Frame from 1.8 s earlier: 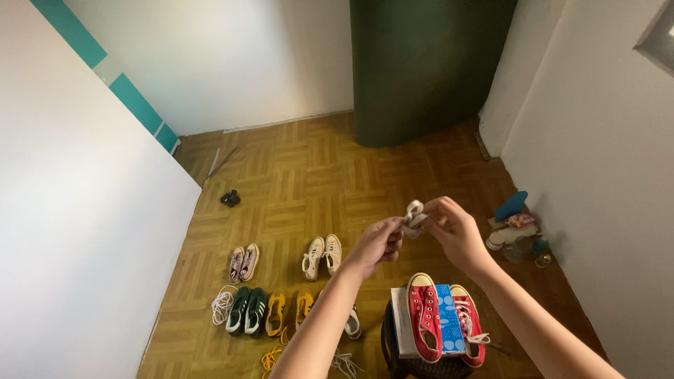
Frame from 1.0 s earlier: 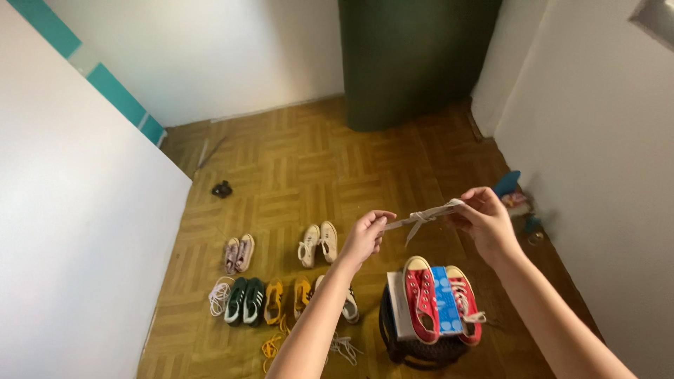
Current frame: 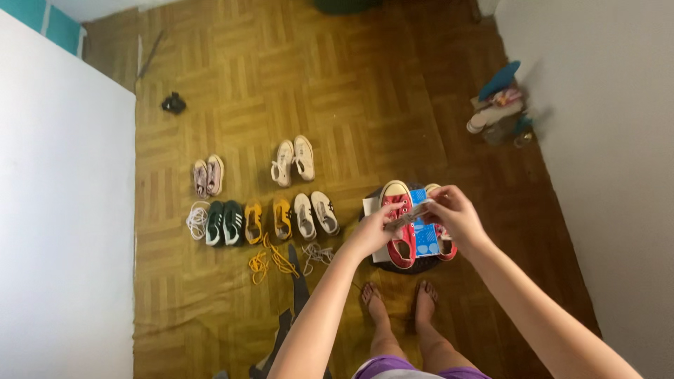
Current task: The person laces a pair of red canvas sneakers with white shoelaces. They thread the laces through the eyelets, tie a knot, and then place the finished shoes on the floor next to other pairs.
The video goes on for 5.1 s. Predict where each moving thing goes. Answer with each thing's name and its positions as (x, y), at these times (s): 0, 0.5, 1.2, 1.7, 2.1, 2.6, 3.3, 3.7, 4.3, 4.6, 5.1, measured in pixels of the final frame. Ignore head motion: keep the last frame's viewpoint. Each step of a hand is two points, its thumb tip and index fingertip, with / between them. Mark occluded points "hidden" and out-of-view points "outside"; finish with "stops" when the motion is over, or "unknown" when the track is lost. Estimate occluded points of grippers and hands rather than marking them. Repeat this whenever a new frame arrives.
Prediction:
white shoelace: (409, 217) (373, 220) (388, 232) (393, 236) (397, 240) (402, 244) (499, 262) (504, 272) (479, 264) (452, 249) hidden
red canvas sneaker without lace: (398, 226) (398, 226) (398, 226) (393, 227) (388, 220) (395, 229) (495, 256) (505, 266) (477, 254) (449, 238) (443, 232)
red canvas sneaker with lace: (443, 232) (443, 232) (443, 232) (443, 232) (443, 232) (443, 232) (415, 230) (416, 235) (442, 203) (399, 194) (392, 216)
white shoelace: (437, 226) (437, 226) (437, 226) (437, 226) (437, 226) (437, 226) (418, 230) (416, 235) (433, 192) (395, 193) (392, 224)
left hand: (398, 237)/(401, 206) (378, 217)/(384, 213) (394, 238)/(386, 234) (391, 246)/(392, 249) (389, 238)/(391, 226) (413, 260)/(416, 253) (436, 271)/(432, 253) (439, 264)/(437, 256) (451, 223)/(440, 214) (411, 237)/(404, 229) (394, 267)/(401, 259)
right hand: (430, 202)/(432, 197) (403, 238)/(403, 222) (406, 242)/(393, 225) (403, 213)/(405, 208) (400, 229)/(408, 208) (420, 245)/(418, 246) (517, 270)/(510, 269) (527, 283)/(519, 281) (497, 269)/(491, 268) (468, 251)/(465, 256) (461, 247)/(458, 247)

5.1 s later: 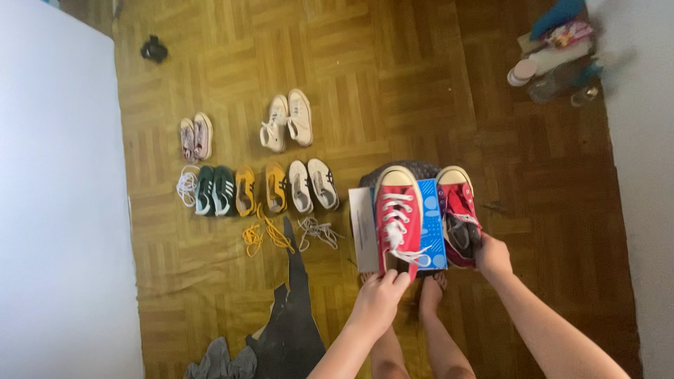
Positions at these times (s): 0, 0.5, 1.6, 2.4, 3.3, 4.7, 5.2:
left hand: (393, 291)/(403, 283) (391, 293)/(403, 285) (401, 226)/(400, 228) (359, 224)/(367, 224) (391, 257)/(393, 235) (401, 251)/(400, 237) (394, 237)/(385, 238)
right hand: (477, 240)/(474, 238) (473, 245)/(480, 230) (423, 260)/(428, 253) (469, 231)/(466, 230) (406, 258)/(408, 236) (410, 250)/(411, 237) (415, 245)/(422, 243)

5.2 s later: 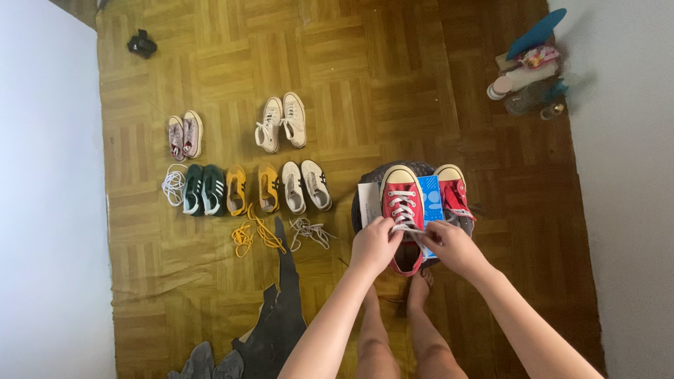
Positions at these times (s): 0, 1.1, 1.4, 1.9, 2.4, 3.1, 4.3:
left hand: (400, 231)/(391, 232) (364, 244)/(371, 241) (413, 249)/(412, 239) (416, 238)/(419, 232) (411, 236)/(418, 238) stops
right hand: (420, 238)/(426, 237) (447, 243)/(450, 235) (412, 239)/(415, 230) (409, 228)/(415, 228) (410, 224)/(410, 230) (405, 228)/(415, 225) (420, 220)/(430, 219)

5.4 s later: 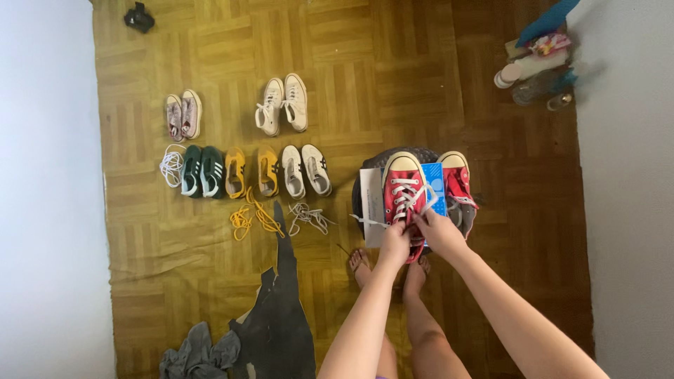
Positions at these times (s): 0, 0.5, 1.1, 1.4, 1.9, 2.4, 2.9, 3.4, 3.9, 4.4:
left hand: (413, 225)/(420, 228) (414, 225)/(419, 227) (413, 233)/(417, 229) (386, 237)/(384, 222) (462, 266)/(456, 269) (396, 218)/(398, 210) (405, 217)/(401, 214) (404, 215)/(398, 215) (406, 214)/(401, 214) (405, 213)/(395, 213)
right hand: (413, 215)/(423, 220) (419, 215)/(422, 220) (461, 230)/(454, 226) (402, 239)/(404, 228) (398, 236)/(406, 221) (395, 232)/(398, 220) (408, 223)/(404, 222) stops

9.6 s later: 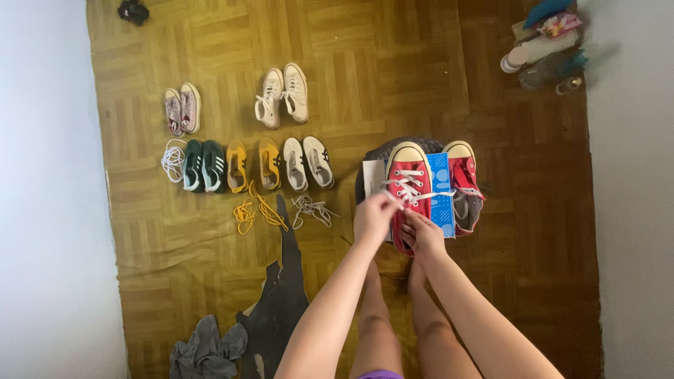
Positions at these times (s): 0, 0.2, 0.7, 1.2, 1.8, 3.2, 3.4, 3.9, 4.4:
left hand: (401, 203)/(393, 209) (396, 201)/(394, 202) (352, 192)/(359, 194) (410, 228)/(412, 220) (422, 209)/(426, 202) (411, 207)/(414, 201) (412, 207)/(417, 202) (411, 204)/(416, 198) (409, 206)/(413, 202)
right hand: (410, 212)/(407, 213) (410, 212)/(407, 212) (409, 209)/(405, 210) (417, 230)/(432, 216) (430, 224)/(431, 217) (415, 190)/(424, 187) (413, 197)/(424, 202) (418, 196)/(430, 197) (421, 191)/(435, 201)

